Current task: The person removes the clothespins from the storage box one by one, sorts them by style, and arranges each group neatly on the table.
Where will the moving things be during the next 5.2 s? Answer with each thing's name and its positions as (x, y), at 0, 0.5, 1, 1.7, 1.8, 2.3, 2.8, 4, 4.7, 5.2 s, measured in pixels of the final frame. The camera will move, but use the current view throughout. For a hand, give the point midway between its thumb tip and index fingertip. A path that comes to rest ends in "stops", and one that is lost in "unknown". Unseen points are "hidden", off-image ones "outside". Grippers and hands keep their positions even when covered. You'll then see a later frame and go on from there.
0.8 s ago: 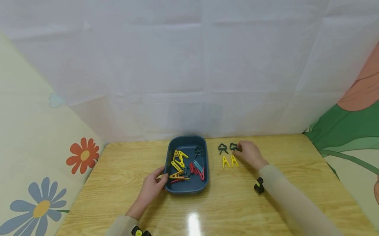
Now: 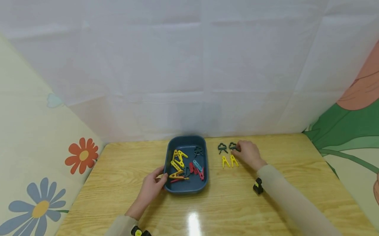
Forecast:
right hand: (222, 150) (224, 149) (224, 149) (215, 144) (213, 144) (198, 150) (183, 160) (169, 175) (169, 177) (169, 173)

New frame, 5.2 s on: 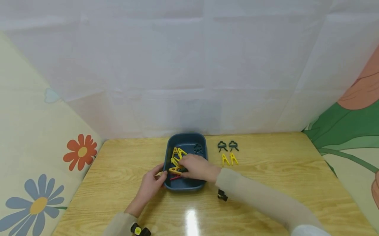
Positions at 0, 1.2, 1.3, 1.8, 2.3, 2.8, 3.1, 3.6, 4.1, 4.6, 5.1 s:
orange-yellow clothespin: (175, 170) (217, 161) (221, 163) (229, 173) (228, 176) stops
right hand: (169, 170) (207, 163) (210, 165) (217, 175) (217, 180) (216, 179) (216, 179) (216, 180) (218, 174) (212, 159) (195, 150)

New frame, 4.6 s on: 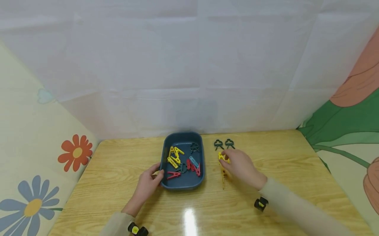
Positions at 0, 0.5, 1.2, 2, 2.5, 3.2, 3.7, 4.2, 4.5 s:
right hand: (208, 158) (191, 149) (172, 146) (165, 147) (167, 153) (168, 153) (169, 151) (167, 149) (171, 148)

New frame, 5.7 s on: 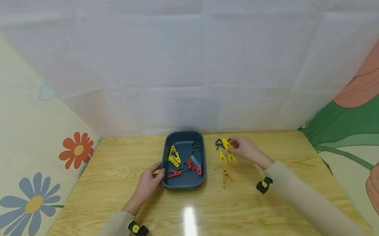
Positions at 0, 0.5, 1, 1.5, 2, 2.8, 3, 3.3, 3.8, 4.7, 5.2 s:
bright yellow clothespin: (227, 144) (240, 152) (240, 155) (239, 155) (239, 155) hidden hidden hidden (239, 155) stops
right hand: (216, 147) (228, 154) (228, 159) (228, 158) (228, 158) (217, 147) (210, 146) (197, 144) (178, 145) (163, 151) (166, 152)

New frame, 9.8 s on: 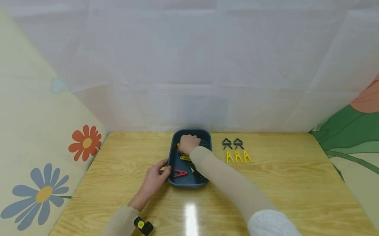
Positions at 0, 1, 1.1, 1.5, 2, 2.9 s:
golden yellow clothespin: (179, 146) (179, 140) (179, 140) (180, 139) (180, 140) (181, 135)
right hand: (169, 146) (170, 144) (170, 144) (170, 144) (169, 142) (170, 138)

